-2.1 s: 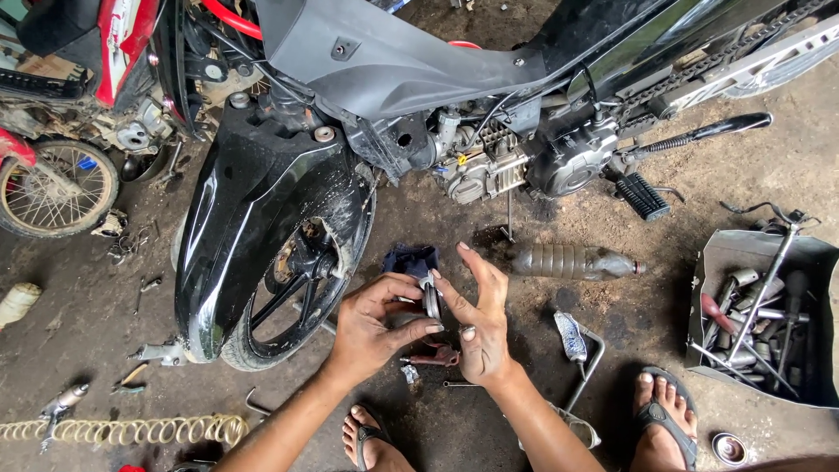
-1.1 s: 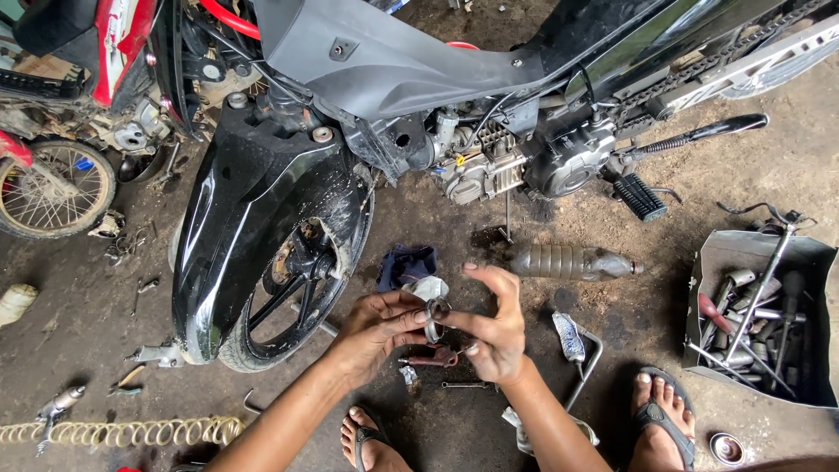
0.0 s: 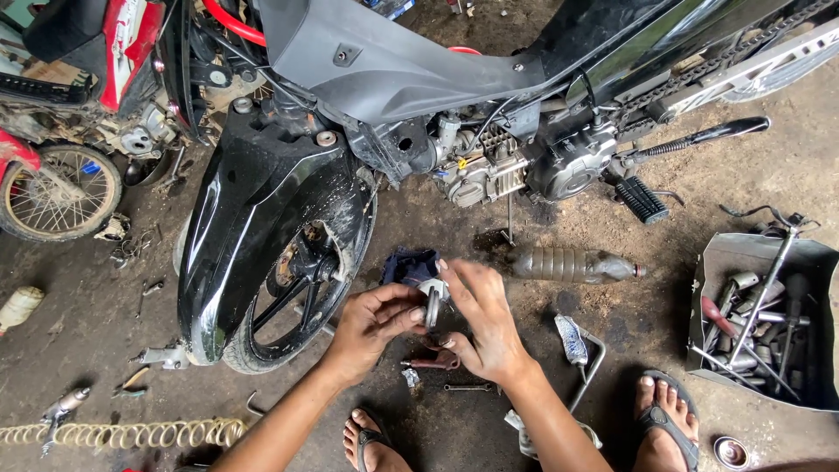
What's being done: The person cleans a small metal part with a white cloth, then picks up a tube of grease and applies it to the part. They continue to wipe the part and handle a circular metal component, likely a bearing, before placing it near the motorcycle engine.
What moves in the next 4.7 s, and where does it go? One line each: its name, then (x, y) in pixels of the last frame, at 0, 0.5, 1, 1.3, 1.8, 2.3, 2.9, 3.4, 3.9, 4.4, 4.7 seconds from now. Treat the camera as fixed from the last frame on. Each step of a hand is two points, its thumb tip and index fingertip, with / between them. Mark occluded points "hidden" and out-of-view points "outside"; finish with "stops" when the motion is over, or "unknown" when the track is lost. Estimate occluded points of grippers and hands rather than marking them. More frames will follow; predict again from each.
round silver metal cap: (431, 309) (428, 301) (416, 298) (417, 297) (420, 304) (389, 326) (380, 288) (391, 282) (392, 298) (396, 303) (368, 289)
left hand: (424, 317)/(425, 303) (419, 298)/(418, 296) (408, 292)/(407, 291) (407, 292)/(410, 291) (407, 306)/(413, 296) (369, 316)/(409, 311) (369, 293)/(389, 281) (385, 291)/(380, 275) (393, 322)/(378, 294) (396, 323)/(387, 297) (356, 298)/(363, 285)
right hand: (449, 346)/(441, 269) (436, 346)/(427, 265) (438, 350)/(421, 282) (456, 347)/(436, 309) (462, 351)/(433, 319) (483, 356)/(421, 311) (469, 341)/(411, 304) (468, 325)/(406, 303) (467, 312)/(405, 315) (476, 317)/(425, 318) (489, 279)/(470, 259)

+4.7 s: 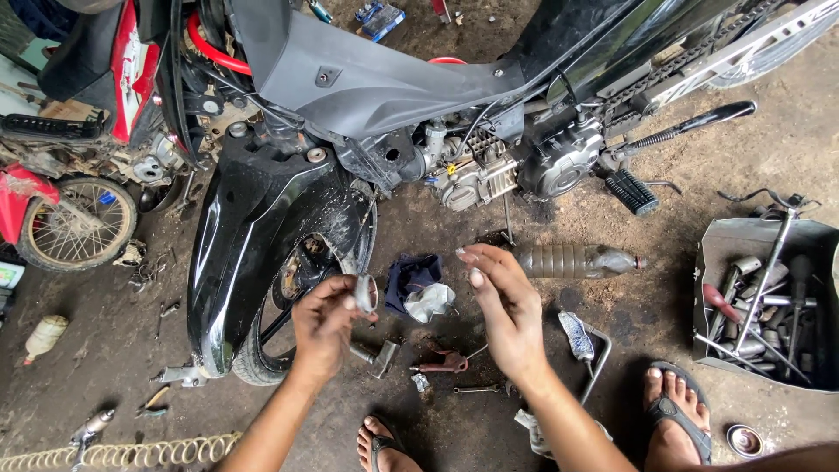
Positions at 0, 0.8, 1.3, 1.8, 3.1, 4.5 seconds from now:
round silver metal cap: (366, 294) (379, 288) (386, 278) (416, 210) hidden hidden
dirty white rag: (536, 431) (552, 416) (567, 417) (573, 435) stops
left hand: (354, 302)/(360, 290) (366, 289)/(374, 284) (372, 280)/(381, 276) (414, 215)/(411, 206) (351, 220)/(364, 222) (459, 166)/(448, 170)
right hand: (476, 276)/(458, 258) (543, 436)/(542, 433) (552, 418)/(548, 412) (529, 370)/(525, 357) (553, 391)/(570, 401) (528, 309)/(544, 327)

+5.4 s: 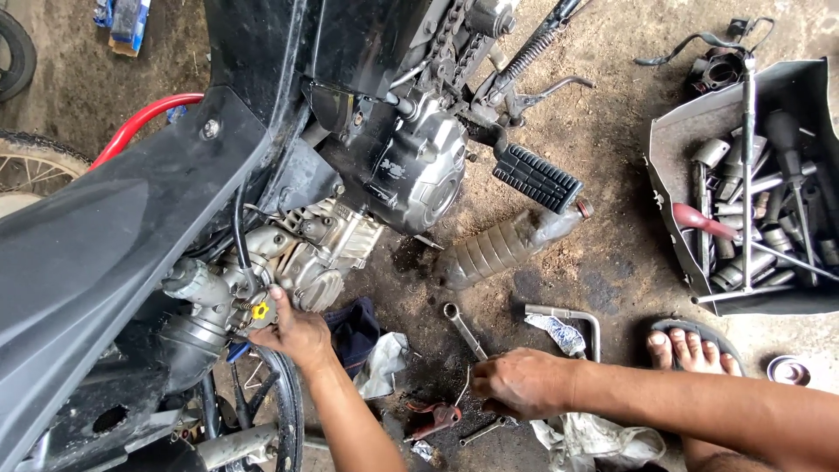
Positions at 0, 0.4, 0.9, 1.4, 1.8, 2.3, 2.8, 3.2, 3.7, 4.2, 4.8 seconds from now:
crumpled grease tube: (558, 333) (558, 333) (558, 333) (558, 333) (558, 333) (558, 333) (558, 333) (548, 333) (555, 333) (546, 337) (509, 385)
left hand: (258, 307)/(255, 292) (260, 306)/(251, 292) (274, 281)/(242, 306) (254, 331)/(275, 281) (256, 335)/(278, 283) (275, 283)/(241, 305) (271, 291)/(241, 302) (260, 297)/(250, 301) (248, 316)/(244, 300) (254, 323)/(252, 286) (498, 407)/(487, 395)
right hand: (479, 407)/(490, 403) (482, 412)/(484, 402) (491, 412)/(495, 407) (496, 408)/(504, 404) (502, 408)/(509, 403) (505, 410)/(514, 401) (525, 387)/(524, 379) (534, 324)/(530, 317) (574, 314)/(566, 293) (555, 333)/(545, 319) (540, 396)/(524, 387)

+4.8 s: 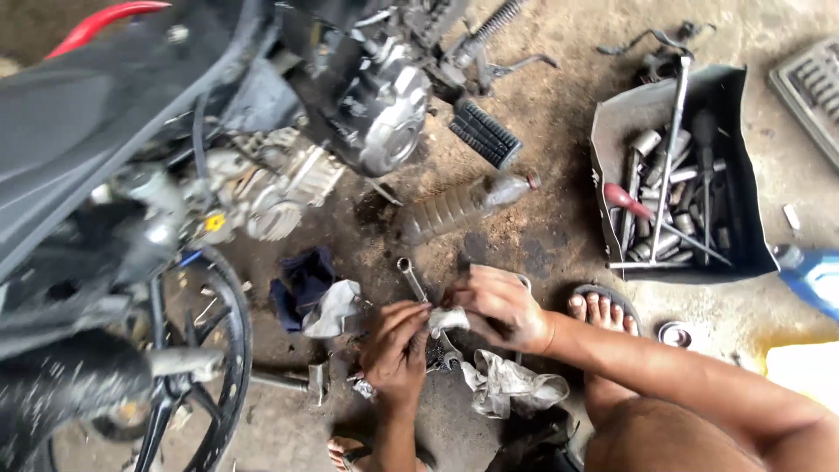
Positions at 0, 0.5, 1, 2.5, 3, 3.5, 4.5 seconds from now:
crumpled grease tube: (447, 320) (458, 383) (477, 399) (448, 351) (456, 372) (464, 389) (464, 378)
left hand: (431, 326)/(423, 316) (453, 387)/(447, 379) (462, 390)/(460, 378) (450, 347)/(457, 347) (448, 355)/(454, 360) (456, 387)/(464, 386) (470, 395)/(464, 372)
right hand: (464, 311)/(453, 305) (484, 374)/(474, 368) (498, 395)/(499, 379) (468, 372)/(489, 373) (473, 372)/(496, 373) (487, 396)/(483, 377) (473, 359)/(470, 366)

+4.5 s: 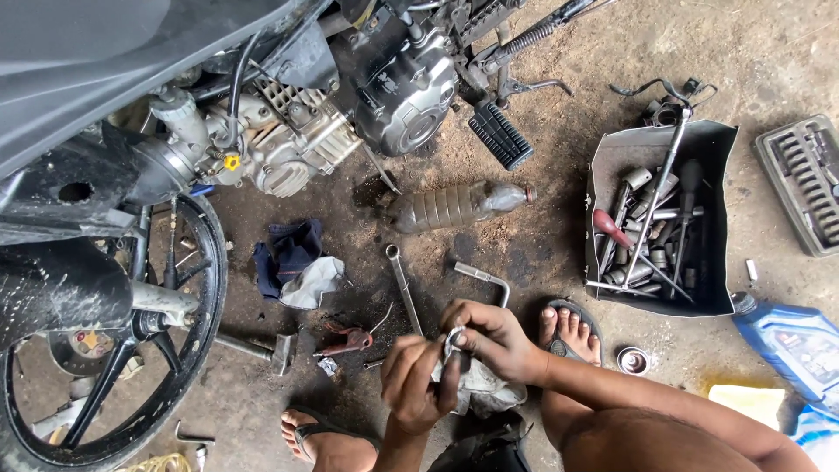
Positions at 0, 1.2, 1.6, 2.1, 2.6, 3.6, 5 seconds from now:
crumpled grease tube: (450, 346) (442, 324) (436, 311) (433, 311) (431, 310) (489, 296) (530, 271)
left hand: (451, 365)/(446, 346) (443, 331)/(441, 328) (441, 325)/(438, 321) (437, 321)/(428, 313) (434, 319)/(424, 312) (451, 306)/(439, 290) (493, 427)/(508, 406)
right hand: (458, 334)/(453, 342) (455, 324)/(455, 327) (452, 313)/(456, 295) (459, 326)/(441, 290) (460, 326)/(440, 299) (501, 297)/(509, 265) outside

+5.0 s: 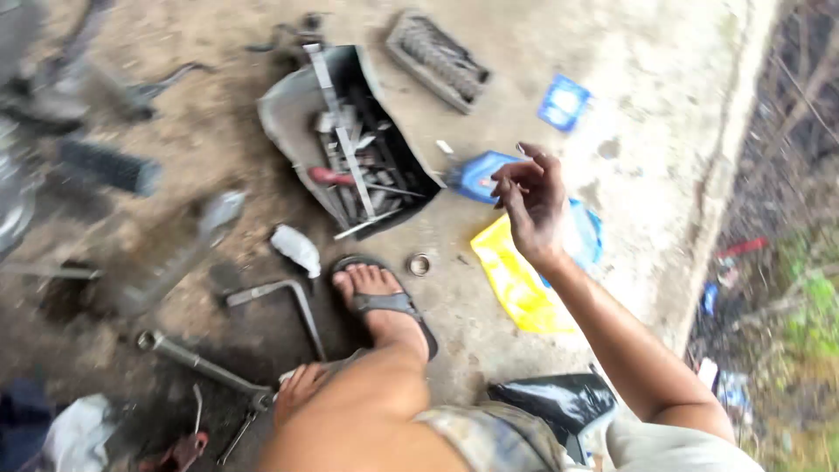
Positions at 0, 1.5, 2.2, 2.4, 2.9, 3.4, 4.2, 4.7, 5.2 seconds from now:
round silver metal cap: (418, 265) hidden outside outside outside outside outside outside outside
left hand: (360, 398)/(361, 372) outside outside outside outside outside outside outside outside

